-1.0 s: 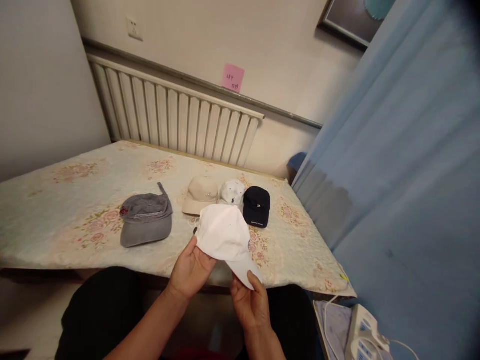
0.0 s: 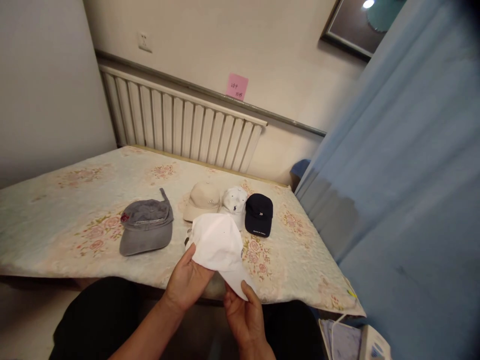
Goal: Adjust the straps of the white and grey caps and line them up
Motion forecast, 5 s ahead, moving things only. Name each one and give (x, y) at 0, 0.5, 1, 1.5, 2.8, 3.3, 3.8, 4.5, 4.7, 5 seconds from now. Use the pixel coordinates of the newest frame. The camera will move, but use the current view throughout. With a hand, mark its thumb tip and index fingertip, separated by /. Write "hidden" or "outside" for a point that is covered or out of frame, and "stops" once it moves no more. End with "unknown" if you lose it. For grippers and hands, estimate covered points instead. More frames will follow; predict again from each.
white CK cap: (219, 247) (213, 247) (209, 247) (215, 254) (206, 271) (204, 273) (204, 274) (218, 272) stops
left hand: (195, 244)/(211, 231) (190, 242)/(204, 227) (190, 242)/(203, 227) (207, 238)/(219, 230) (239, 269)/(237, 255) (231, 258)/(231, 253) (230, 270)/(228, 256) (193, 262)/(180, 261) (192, 263)/(180, 262) (194, 264)/(185, 269)
right hand: (241, 280)/(241, 270) (247, 282)/(239, 277) (241, 307)/(244, 288) (234, 297)/(233, 285) (238, 298)/(237, 286) (238, 300)/(234, 289) (240, 297)/(236, 287) (246, 294)/(243, 283) stops

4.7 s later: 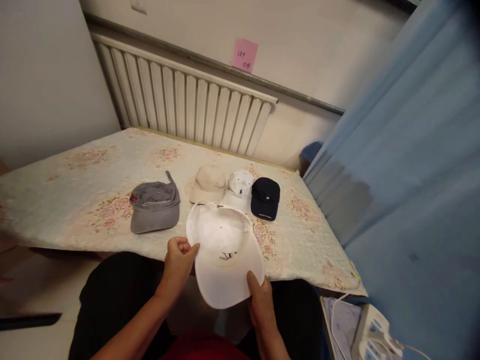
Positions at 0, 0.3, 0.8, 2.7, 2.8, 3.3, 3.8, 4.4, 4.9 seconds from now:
white CK cap: (224, 252) (225, 252) (225, 253) (232, 264) (232, 262) (232, 264) (229, 256) (222, 248) (228, 250)
left hand: (199, 243)/(187, 241) (200, 243)/(191, 247) (201, 243)/(193, 246) (214, 265)/(208, 274) (213, 264)/(208, 273) (212, 263)/(209, 269) (208, 258)/(207, 259) (202, 249)/(202, 252) (205, 253)/(204, 258)
right hand: (251, 271)/(248, 262) (251, 272)/(248, 264) (250, 274)/(245, 264) (241, 235)/(238, 230) (238, 237)/(234, 231) (230, 241)/(229, 231) (213, 259)/(208, 253) (206, 276)/(209, 258) (203, 251)/(200, 238)

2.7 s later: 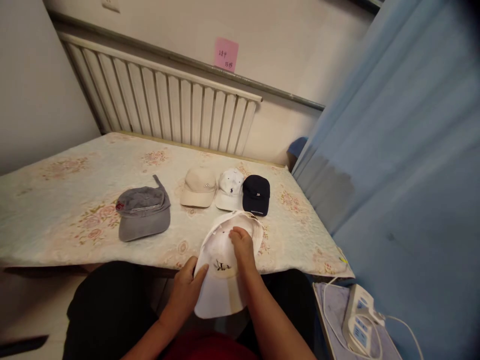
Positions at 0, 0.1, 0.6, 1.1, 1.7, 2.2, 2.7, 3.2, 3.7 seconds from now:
white CK cap: (226, 262) (225, 260) (225, 262) (222, 255) (215, 247) (221, 249) (214, 254) (219, 241) (217, 223)
left hand: (207, 264)/(202, 274) (206, 264)/(202, 273) (205, 263)/(203, 269) (201, 258)/(200, 259) (194, 251)/(194, 253) (197, 254)/(196, 259) (195, 254)/(194, 258) (197, 257)/(200, 258) (201, 257)/(199, 253)
right hand: (233, 233)/(229, 228) (230, 235)/(225, 230) (222, 240)/(221, 231) (206, 259)/(201, 254) (200, 277)/(202, 259) (195, 252)/(192, 240) (197, 274)/(197, 266) (193, 239)/(191, 246) (221, 224)/(216, 221)

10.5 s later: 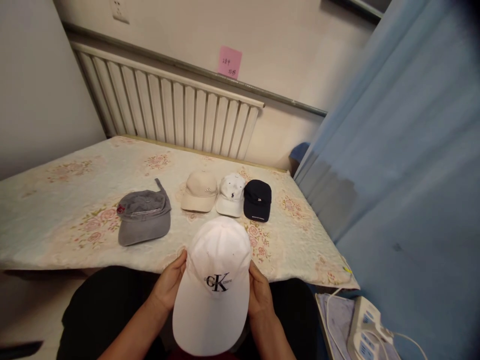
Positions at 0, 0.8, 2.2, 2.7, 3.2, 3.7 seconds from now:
white CK cap: (215, 280) (222, 276) (228, 278) (225, 271) (218, 256) (226, 250)
left hand: (193, 252)/(212, 252) (200, 256)/(215, 254) (198, 287)/(210, 262) (199, 281)/(209, 255) (202, 264)/(203, 246) (211, 255)/(212, 241)
right hand: (247, 258)/(239, 252) (251, 257)/(246, 252) (268, 245)/(259, 242) (263, 247)/(252, 242) (244, 274)/(238, 270) (247, 270)/(243, 267)

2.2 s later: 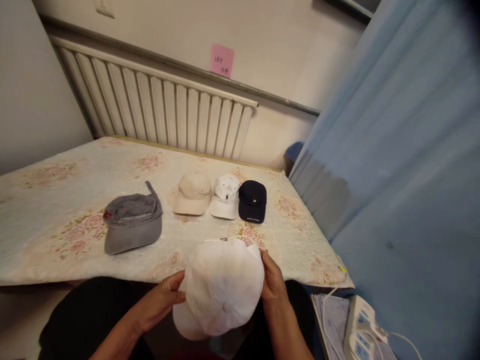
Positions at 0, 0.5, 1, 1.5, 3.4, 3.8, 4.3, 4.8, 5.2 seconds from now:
white CK cap: (221, 286) (219, 278) (212, 262) (219, 255) (242, 231) stops
left hand: (190, 297)/(202, 270) (190, 291)/(201, 262) (194, 272)/(196, 252) (203, 262)/(206, 246) (227, 239)/(225, 225) (223, 254)/(221, 232) (224, 258)/(223, 234) (227, 260)/(225, 235) (228, 261)/(225, 236)
right hand: (263, 249)/(254, 246) (258, 252)/(246, 247) (239, 280)/(232, 276) (242, 276)/(238, 272) (258, 250)/(257, 242) (262, 249)/(260, 241) stops

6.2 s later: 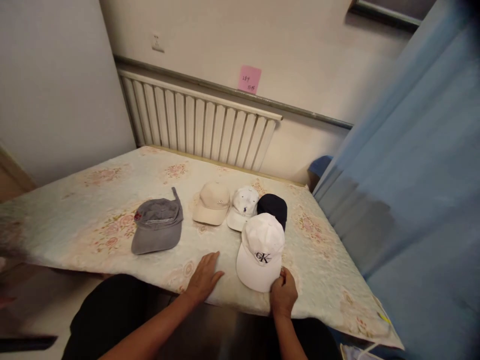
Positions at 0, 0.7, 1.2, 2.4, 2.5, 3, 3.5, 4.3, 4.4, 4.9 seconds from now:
grey cap: (157, 225) (157, 225) (158, 226) (158, 225) (158, 224) (158, 225) (159, 230) (162, 251) (161, 252) (177, 266)
left hand: (222, 270)/(220, 254) (155, 252)/(156, 252) (153, 249)/(156, 248) (153, 248)/(156, 246) (154, 247)/(156, 246) (154, 248)/(156, 246) (156, 254)/(156, 253) (149, 281)/(150, 272) (148, 282)/(150, 272) (157, 299)/(165, 286)
right hand: (282, 278)/(281, 267) (283, 280)/(282, 271) (283, 285)/(283, 274) (283, 285)/(283, 275) (283, 285)/(282, 275) (283, 285)/(282, 275) (283, 284)/(282, 275) (289, 288)/(289, 280) (290, 291)/(290, 283) (218, 272)/(214, 267)

